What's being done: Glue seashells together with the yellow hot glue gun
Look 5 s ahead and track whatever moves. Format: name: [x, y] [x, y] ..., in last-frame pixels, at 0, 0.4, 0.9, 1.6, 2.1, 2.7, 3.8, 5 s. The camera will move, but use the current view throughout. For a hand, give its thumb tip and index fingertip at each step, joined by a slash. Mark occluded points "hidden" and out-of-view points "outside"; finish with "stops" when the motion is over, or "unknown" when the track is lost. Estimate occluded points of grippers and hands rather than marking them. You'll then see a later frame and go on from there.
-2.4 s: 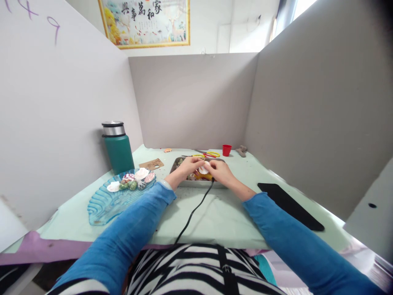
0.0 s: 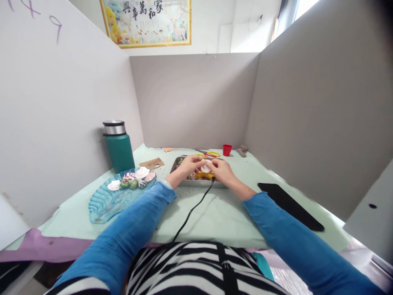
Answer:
right hand: [207, 162]/[211, 170] [207, 163]/[211, 170] [209, 160]/[212, 168] [209, 162]/[209, 162] [207, 163]/[208, 166] stops

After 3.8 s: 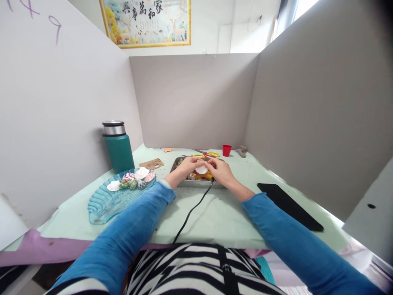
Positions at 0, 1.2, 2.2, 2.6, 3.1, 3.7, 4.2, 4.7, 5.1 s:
white and red patterned seashell cluster: [201, 168] [201, 167] [200, 165] [200, 167] [203, 165] [203, 163] [204, 161] stops

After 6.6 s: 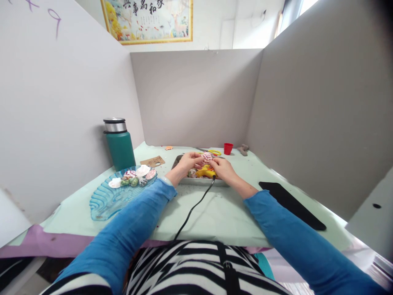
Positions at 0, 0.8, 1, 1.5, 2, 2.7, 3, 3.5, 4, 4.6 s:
white and red patterned seashell cluster: [207, 157] [163, 153] [133, 170] [124, 181] stops
yellow hot glue gun: [208, 172] [208, 172] [208, 172] [204, 172] [203, 171] [212, 158] [216, 154] stops
left hand: [207, 158]/[202, 159] [162, 157]/[160, 153] [132, 173]/[128, 170] [119, 185]/[114, 185] [149, 164]/[143, 167] [186, 170]/[188, 167] [186, 170]/[190, 168] [202, 166]/[203, 165] [203, 165]/[203, 165] [210, 168]/[208, 166]
right hand: [210, 161]/[210, 167] [208, 166]/[207, 168] [208, 166]/[208, 168] [208, 166]/[208, 169] [203, 167]/[207, 169] unknown

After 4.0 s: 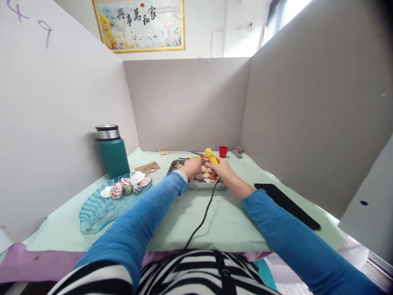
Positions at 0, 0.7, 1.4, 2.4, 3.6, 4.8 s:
small brownish seashell: hidden [200, 170] [201, 169] [188, 164] stops
left hand: [199, 170]/[199, 170] [206, 172]/[203, 170] [206, 171]/[204, 170] [191, 167]/[189, 168] stops
right hand: [206, 164]/[209, 163] [203, 164]/[205, 163] [205, 163]/[208, 162] [204, 172]/[206, 173] stops

